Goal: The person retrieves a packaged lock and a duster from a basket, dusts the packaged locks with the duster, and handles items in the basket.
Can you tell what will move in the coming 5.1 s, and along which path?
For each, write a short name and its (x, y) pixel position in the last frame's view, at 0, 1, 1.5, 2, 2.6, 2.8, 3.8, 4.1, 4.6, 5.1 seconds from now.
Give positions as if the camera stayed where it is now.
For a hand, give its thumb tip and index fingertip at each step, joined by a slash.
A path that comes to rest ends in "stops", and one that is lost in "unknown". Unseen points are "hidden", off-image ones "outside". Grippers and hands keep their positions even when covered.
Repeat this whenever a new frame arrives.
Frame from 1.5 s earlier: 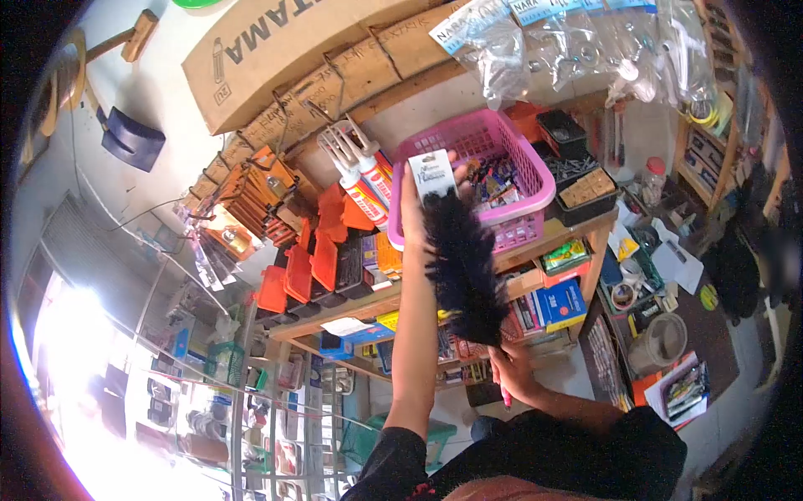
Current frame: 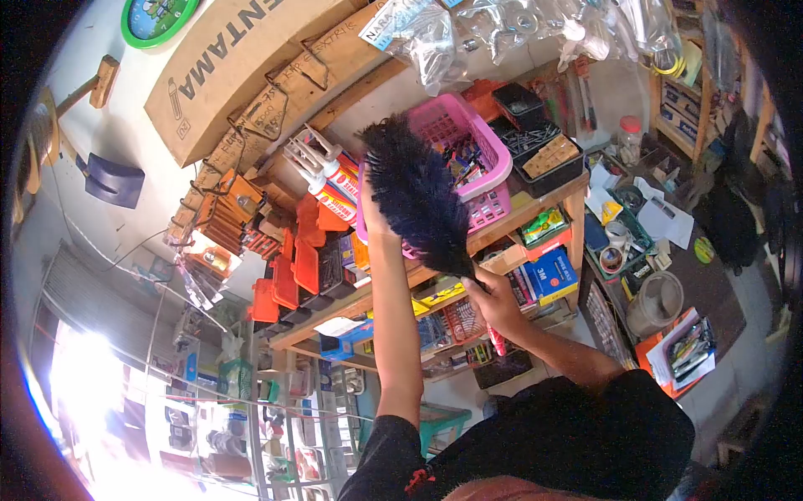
black feather duster with pink handle: (427, 213) (432, 216) (437, 234) (437, 237) (437, 229) (439, 255) (517, 226) (509, 235) (463, 231) (487, 246)
small padlock pack with orange front and white back: hidden (381, 164) (384, 172) (388, 169) (385, 168) (397, 166) (404, 176) (407, 174) (400, 176) (391, 177)
left hand: (371, 161)/(396, 141) (374, 157)/(399, 142) (371, 158)/(391, 144) (372, 157)/(401, 145) (375, 155)/(405, 142) (373, 155)/(406, 145) (384, 155)/(402, 147) (385, 158)/(390, 152) (370, 159)/(400, 151) (364, 154)/(410, 170)
right hand: (466, 284)/(457, 270) (461, 290)/(462, 304) (463, 308)/(466, 321) (466, 310)/(471, 328) (466, 299)/(468, 313) (465, 327)/(469, 339) (525, 309)/(526, 316) (509, 322)/(512, 324) (475, 313)/(476, 320) (492, 328)/(492, 335)

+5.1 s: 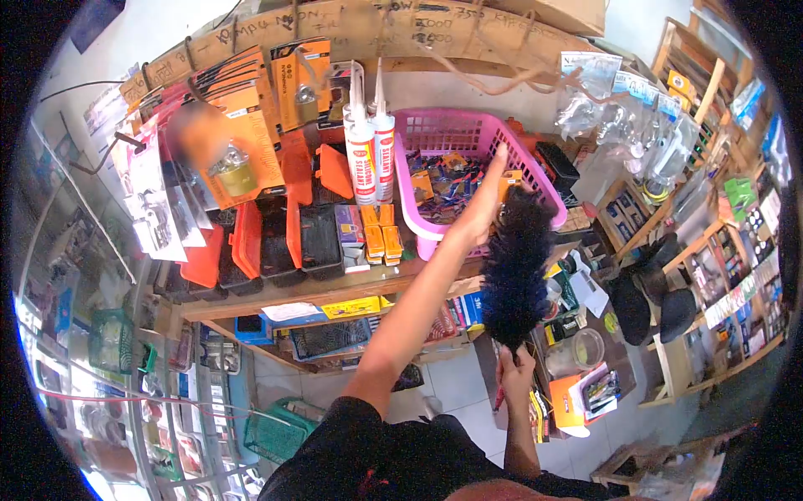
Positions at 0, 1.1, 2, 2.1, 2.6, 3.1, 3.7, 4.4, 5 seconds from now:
black feather duster with pink handle: (517, 276) (520, 253) (477, 288) (490, 284) (511, 261) (521, 220) (506, 192) (484, 171) (484, 171)
small padlock pack with orange front and white back: (509, 185) (515, 206) (492, 192) (495, 190) (500, 195) (476, 183) (394, 247) (356, 320) (329, 147)
left hand: (499, 148)/(527, 189) (501, 149)/(527, 171) (451, 149)/(504, 172) (456, 148)/(507, 171) (462, 145)/(518, 172) (442, 150)/(492, 154) (342, 205)/(396, 213) (312, 307)/(387, 275) (363, 242)/(323, 178)
right hand: (503, 349)/(502, 356) (529, 329)/(525, 335) (509, 352)/(514, 360) (513, 347)/(517, 357) (524, 333)/(527, 342) (537, 302)/(544, 314) (561, 220)/(543, 192) (388, 327)/(369, 246) (345, 164)/(338, 145)

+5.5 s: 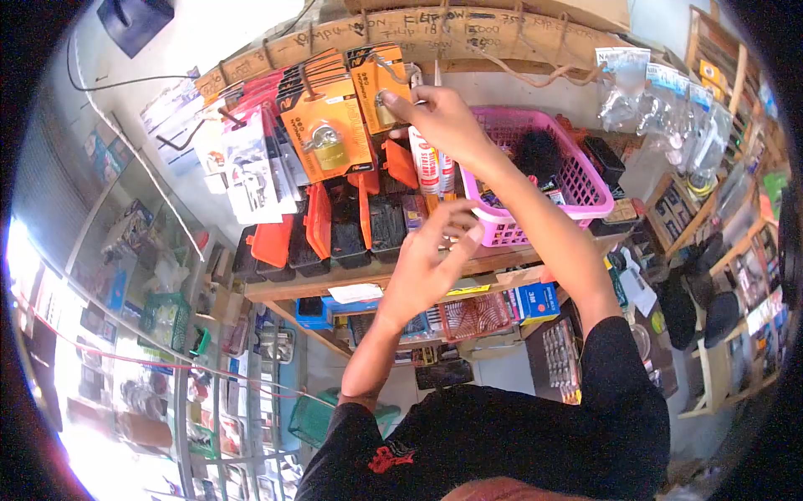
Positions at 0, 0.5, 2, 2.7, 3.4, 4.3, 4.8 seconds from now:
black feather duster with pink handle: (538, 157) (538, 157) (557, 160) (553, 164) (562, 166) (554, 163) (570, 185)
small lock pack with white printed back: hidden hidden hidden hidden (509, 115) (516, 163) (516, 163)
left hand: (479, 234)/(474, 210) (470, 262)/(468, 241) (484, 183)/(479, 178) (488, 181)/(488, 170) (504, 117)/(501, 110) (503, 145)/(524, 148) (490, 140)/(534, 145)
right hand: (386, 97)/(394, 120) (414, 138)/(430, 129) (566, 166)/(566, 173) (569, 164)/(566, 173) (569, 165)/(566, 171) (570, 181)/(567, 176) (576, 285)/(594, 246)

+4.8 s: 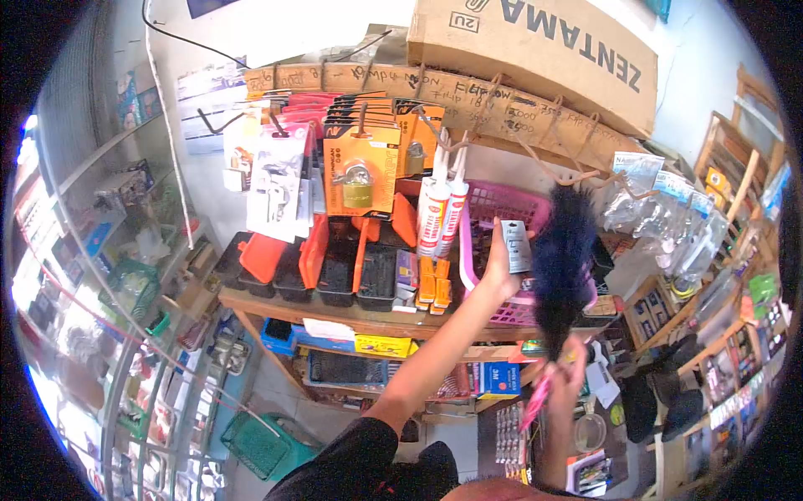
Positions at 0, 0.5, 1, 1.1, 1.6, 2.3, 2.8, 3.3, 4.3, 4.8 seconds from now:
black feather duster with pink handle: (562, 276) (517, 336) (512, 337) (530, 312) (524, 315) (524, 316) (542, 290) (537, 273) (543, 284) (542, 296)
small lock pack with white printed back: (516, 245) (533, 243) (541, 246) (533, 250) (532, 254) (533, 252) (521, 242) (511, 232) (520, 235) (524, 237)
left hand: (497, 219)/(536, 231) (521, 218)/(558, 245) (529, 219)/(564, 249) (532, 220)/(566, 244) (534, 221)/(564, 241) (531, 221)/(560, 245) (520, 219)/(557, 232) (528, 230)/(545, 236) (515, 212)/(564, 238) (516, 216)/(559, 233)
right hand: (547, 368)/(571, 335) (491, 408)/(489, 411) (485, 399)/(480, 409) (503, 383)/(496, 394) (488, 381)/(480, 395) (480, 384)/(475, 397) (521, 376)/(522, 370) (522, 383)/(552, 351) (526, 393)/(507, 380) (519, 409)/(505, 394)

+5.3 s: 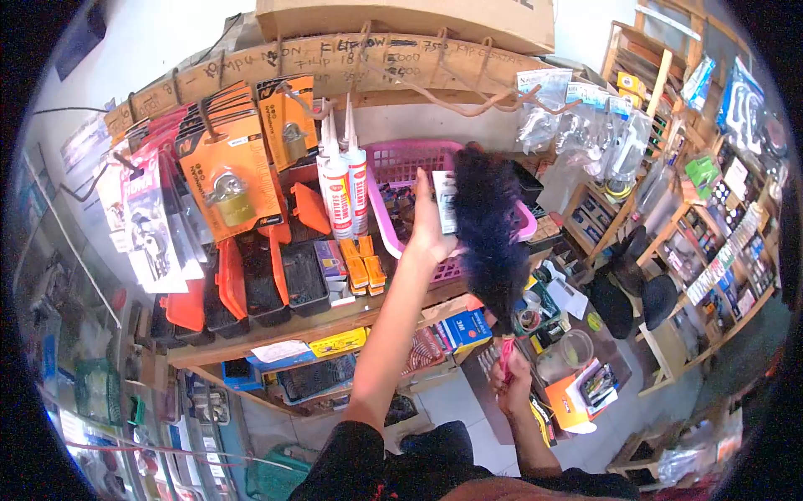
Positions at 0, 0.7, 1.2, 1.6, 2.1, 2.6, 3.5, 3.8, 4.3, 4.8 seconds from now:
black feather duster with pink handle: (492, 240) (447, 228) (449, 221) (475, 213) (475, 220) (465, 224) (461, 263) (462, 257) (460, 257) (467, 247)
small lock pack with white printed back: (445, 200) hidden hidden (441, 202) (447, 203) (434, 199) (444, 182) hidden hidden hidden
left hand: (422, 167)/(475, 171) (425, 178)/(474, 183) (416, 176)/(474, 179) (419, 170)/(476, 178) (420, 172)/(478, 182) (426, 168)/(475, 177) (436, 170)/(486, 183) (439, 174)/(484, 186) (447, 175)/(489, 189) (450, 182)/(478, 183)
right hand: (511, 356)/(494, 344) (494, 347)/(487, 333) (490, 339)/(483, 325) (497, 328)/(489, 314) (489, 334)/(479, 324) (477, 343)/(478, 330) (458, 382)/(453, 375) (458, 373)/(453, 360) (459, 380)/(451, 374) (480, 376)/(468, 367)

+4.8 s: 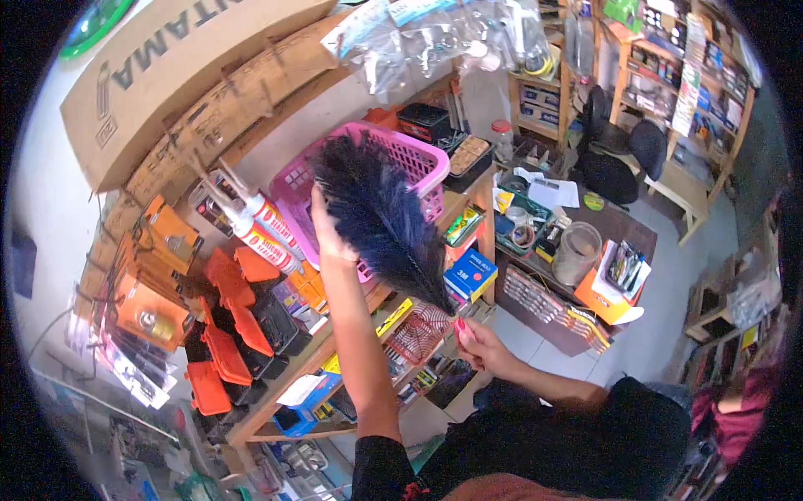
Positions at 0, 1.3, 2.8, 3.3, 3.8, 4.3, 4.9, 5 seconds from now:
black feather duster with pink handle: (383, 223) (381, 222) (380, 254) (384, 219) (382, 202) (404, 164) (379, 203) (374, 204)
left hand: (318, 184)/(349, 164) (322, 168)/(351, 153) (318, 167)/(381, 164) (318, 170)/(370, 156) (320, 173)/(360, 155) (323, 170)/(359, 155) (325, 168)/(365, 150) (322, 169)/(367, 154)
right hand: (460, 337)/(449, 331) (452, 315)/(437, 326) (434, 356)/(445, 378) (453, 315)/(451, 343) (473, 295)/(459, 317) (466, 295)/(468, 282) (426, 322)/(425, 298) (423, 328)/(421, 305)

